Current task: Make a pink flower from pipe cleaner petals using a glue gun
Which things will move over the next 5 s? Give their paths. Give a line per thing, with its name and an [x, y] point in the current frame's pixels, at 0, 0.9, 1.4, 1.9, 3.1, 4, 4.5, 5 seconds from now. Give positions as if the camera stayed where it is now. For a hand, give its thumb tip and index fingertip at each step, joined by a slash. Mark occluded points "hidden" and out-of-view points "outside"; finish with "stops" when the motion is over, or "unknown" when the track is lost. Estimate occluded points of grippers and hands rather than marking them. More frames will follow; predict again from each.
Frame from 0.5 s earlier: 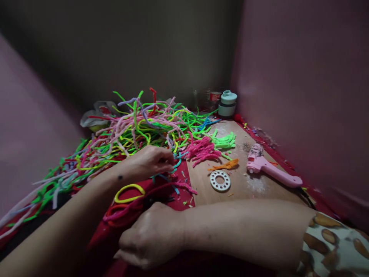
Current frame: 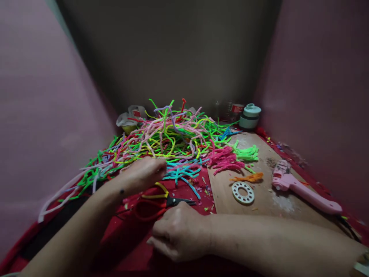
thin wire stem with pale stamen tip: hidden hidden hidden hidden hidden [171, 155] [185, 153] [190, 153]
bunch of turquoise pipe cleaners: [179, 171] [179, 171] [183, 172] [176, 157] [143, 165] stops
left hand: [163, 170]/[160, 176] [160, 158]/[162, 160] [165, 171]/[169, 168] [164, 154]/[168, 154] [146, 162]/[146, 164] [150, 149]/[151, 150] [189, 160]/[187, 170] [190, 152]/[190, 159]
right hand: [150, 245]/[163, 243] [151, 256]/[166, 254] [151, 254]/[165, 255] [150, 257]/[164, 262] [151, 259]/[165, 259] [187, 150]/[186, 154] [189, 154]/[188, 153] [193, 147]/[191, 150]

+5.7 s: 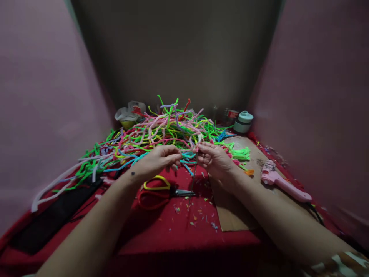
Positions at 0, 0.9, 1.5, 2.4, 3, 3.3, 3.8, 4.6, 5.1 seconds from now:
red and yellow handled scissors: [163, 192] [174, 158] [177, 162] [178, 165] stops
left hand: [183, 159]/[182, 164] [164, 168]/[164, 168] [166, 168]/[170, 168] [166, 171]/[168, 172] stops
right hand: [198, 147]/[198, 149] [199, 152]/[195, 153] [199, 159]/[196, 159] [197, 164]/[194, 162] [196, 166]/[192, 164] [196, 162]/[196, 163] [196, 162]/[195, 159] [193, 163]/[195, 160] [192, 165]/[196, 163]

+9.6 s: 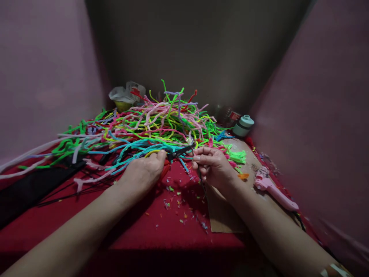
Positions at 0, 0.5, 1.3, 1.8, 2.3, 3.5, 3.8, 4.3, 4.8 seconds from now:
thin wire stem with pale stamen tip: [197, 164] [204, 160] [218, 163] [217, 159] [209, 161] [189, 168] [188, 163] [196, 152] [197, 150]
left hand: [156, 163]/[159, 163] [156, 162]/[158, 164] [156, 164]/[159, 164] [156, 163]/[158, 163] [155, 163]/[158, 162] [161, 169]/[162, 168] [178, 171]/[172, 170] [177, 174]/[166, 170] unknown
right hand: [194, 158]/[195, 155] [199, 156]/[196, 153] [203, 155]/[200, 156] [204, 149]/[199, 150] [199, 151]/[197, 150] [193, 154]/[197, 154] [195, 152]/[197, 152] [201, 145]/[200, 148] [202, 145]/[201, 148]

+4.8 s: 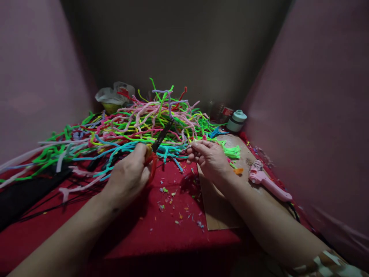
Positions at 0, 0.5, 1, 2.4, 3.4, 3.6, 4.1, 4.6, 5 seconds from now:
red and yellow handled scissors: [163, 160] [167, 160] [168, 162] [160, 158] [132, 167] stops
thin wire stem with pale stamen tip: [188, 149] [191, 145] [192, 147] [205, 139] [189, 145] [191, 147] [195, 143] [187, 147] [173, 139]
right hand: [192, 144]/[193, 147] [196, 140]/[196, 143] [195, 143]/[193, 147] [211, 133]/[213, 134] [196, 142]/[194, 142] [195, 142]/[193, 144] [202, 135]/[198, 134] [228, 139]/[224, 137] [216, 148]/[214, 151]

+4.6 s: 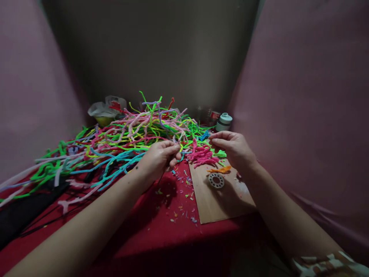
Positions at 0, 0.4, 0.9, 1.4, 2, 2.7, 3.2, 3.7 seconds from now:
pink glue gun: [241, 177] [241, 177] [241, 177] [241, 177] [246, 169] [268, 158] [199, 131] [184, 142]
thin wire stem with pale stamen tip: [176, 151] [164, 145] [176, 155] [175, 152] [173, 149] [173, 149] [153, 149] [151, 146]
single pink pipe cleaner petal: hidden hidden [183, 160] [184, 156] [186, 146] [182, 144] [160, 131] [161, 134]
left hand: [181, 146]/[179, 148] [169, 148]/[168, 151] [181, 162]/[180, 167] [181, 163]/[180, 164] [179, 156]/[176, 157] [179, 157]/[178, 157] [166, 144]/[165, 146] [163, 143]/[163, 145]
right hand: [212, 141]/[209, 140] [205, 150]/[204, 152] [183, 159]/[186, 156] [184, 151]/[187, 152] [250, 173]/[249, 164] [263, 165]/[258, 164] [217, 126]/[201, 131] [196, 145]/[192, 152]

